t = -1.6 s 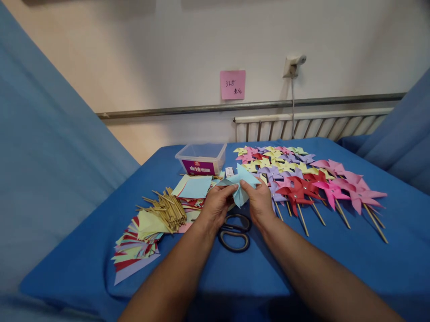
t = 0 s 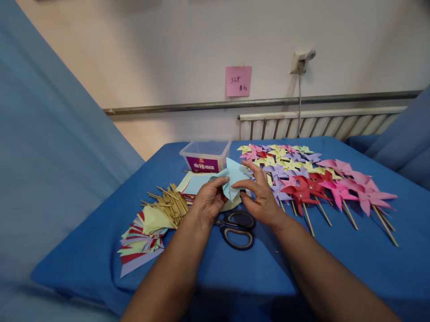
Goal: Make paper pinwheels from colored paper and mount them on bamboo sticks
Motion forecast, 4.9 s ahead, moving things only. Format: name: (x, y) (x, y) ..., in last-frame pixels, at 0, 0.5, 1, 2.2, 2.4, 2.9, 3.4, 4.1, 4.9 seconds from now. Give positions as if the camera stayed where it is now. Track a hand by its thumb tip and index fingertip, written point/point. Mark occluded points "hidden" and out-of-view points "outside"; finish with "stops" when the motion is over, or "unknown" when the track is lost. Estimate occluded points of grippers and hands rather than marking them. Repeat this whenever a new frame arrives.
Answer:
light blue paper pinwheel: (233, 177) (236, 180) (238, 183) (240, 185) (241, 193) (242, 197) (246, 181) (233, 178) (235, 179)
left hand: (232, 179)/(232, 173) (238, 182)/(237, 178) (243, 184)/(240, 179) (242, 187)/(241, 181) (242, 194)/(240, 186) (242, 196)/(239, 184) (246, 184)/(244, 183) (234, 179)/(233, 177) (238, 182)/(237, 182)
right hand: (245, 194)/(233, 189) (240, 187)/(242, 191) (244, 183)/(247, 189) (249, 178)/(254, 169) (245, 183)/(247, 171) (240, 192)/(239, 181) (249, 178)/(254, 172) unknown

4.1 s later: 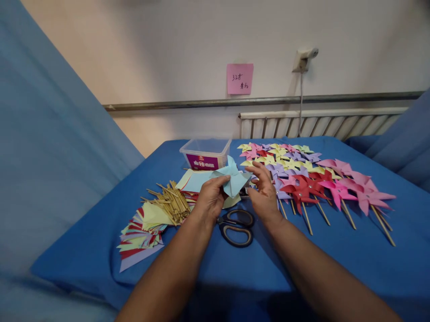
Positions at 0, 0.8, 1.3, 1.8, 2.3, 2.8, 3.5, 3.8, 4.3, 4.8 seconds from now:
left hand: (233, 177)/(232, 175) (238, 180)/(237, 180) (241, 181)/(238, 182) (241, 182)/(239, 182) (242, 183)/(239, 183) (231, 176)/(229, 178) stops

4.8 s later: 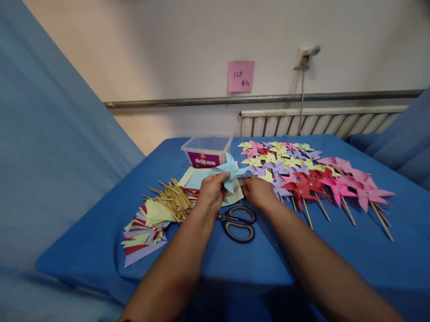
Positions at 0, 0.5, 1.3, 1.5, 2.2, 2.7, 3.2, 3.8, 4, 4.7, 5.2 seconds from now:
small metal pin: hidden (242, 177) (233, 178) (234, 178) (236, 179) hidden hidden hidden (233, 183) stops
left hand: (234, 173)/(230, 175) (232, 173)/(230, 173) (235, 178)/(234, 182) (236, 180)/(235, 183) (239, 178)/(235, 182) (237, 181)/(235, 184) (241, 180)/(238, 184) (238, 178)/(237, 184) (238, 177)/(237, 184) (233, 175)/(232, 180) (231, 176)/(232, 177)
right hand: (246, 187)/(246, 190) (243, 177)/(246, 180) (240, 183)/(235, 182) (239, 183)/(233, 184) (237, 181)/(240, 176) (235, 186)/(231, 185) (234, 184)/(234, 186) (236, 184)/(233, 184) (236, 184)/(235, 185) stops

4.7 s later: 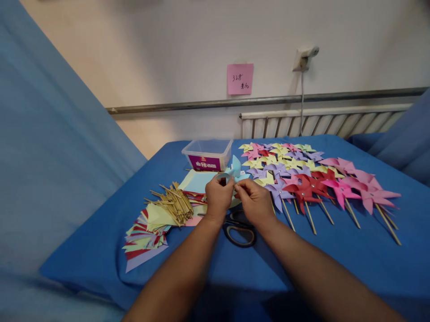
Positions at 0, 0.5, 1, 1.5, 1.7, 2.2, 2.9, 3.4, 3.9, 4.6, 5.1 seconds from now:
small metal pin: (235, 184) (236, 184) (239, 180) (238, 179) (237, 179) (239, 178) (240, 179) (242, 178) hidden hidden hidden
left hand: (233, 178)/(232, 183) (232, 179)/(232, 180) (236, 176)/(235, 181) (238, 177)/(236, 180) (238, 177)/(237, 180) (239, 178)/(238, 181) (240, 179)/(238, 182) stops
right hand: (238, 188)/(234, 190) (235, 185)/(237, 189) (243, 182)/(239, 181) (241, 181)/(240, 181) stops

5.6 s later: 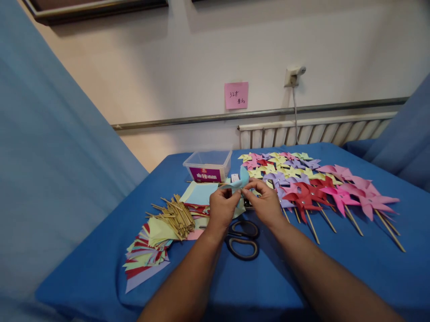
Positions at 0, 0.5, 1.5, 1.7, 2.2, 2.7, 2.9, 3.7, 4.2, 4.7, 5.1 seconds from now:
light blue paper pinwheel: (240, 181) (239, 182) (243, 184) (243, 183) (242, 184) (240, 180) (239, 178) (204, 173) (182, 167) (189, 170) (194, 164)
left hand: (242, 191)/(242, 190) (245, 191)/(244, 188) (245, 193)/(241, 192) (245, 191)/(242, 192) (244, 190)/(241, 191) (247, 192)/(247, 186) (247, 192)/(245, 184) (208, 176)/(204, 178) (185, 167)/(183, 169) (192, 171)/(189, 172) (197, 163)/(195, 165)
right hand: (244, 190)/(245, 191) (244, 190)/(246, 190) (243, 189)/(243, 188) (244, 189)/(244, 189) (244, 189)/(244, 190) (250, 188)/(246, 187) (246, 190)/(241, 186) (237, 212)/(225, 205) unknown

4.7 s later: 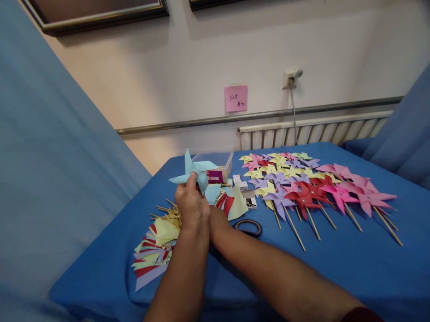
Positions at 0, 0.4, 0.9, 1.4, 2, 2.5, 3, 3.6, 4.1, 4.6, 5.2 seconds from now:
light blue paper pinwheel: (194, 172) (198, 165) (218, 164) (219, 173) (240, 178) stops
bamboo stick: hidden (228, 183) (236, 203) (248, 206) (253, 206) stops
left hand: (197, 172)/(194, 173) (201, 165)/(199, 167) (221, 165)/(217, 166) (221, 173)/(219, 176) (242, 182)/(238, 183) stops
right hand: (193, 218)/(194, 225) (236, 196)/(234, 192) (236, 204)/(233, 197) (244, 191)/(245, 195) (246, 188)/(247, 194) (249, 187)/(248, 193) (249, 187)/(248, 194) (249, 186)/(247, 193) (248, 187)/(248, 194) stops

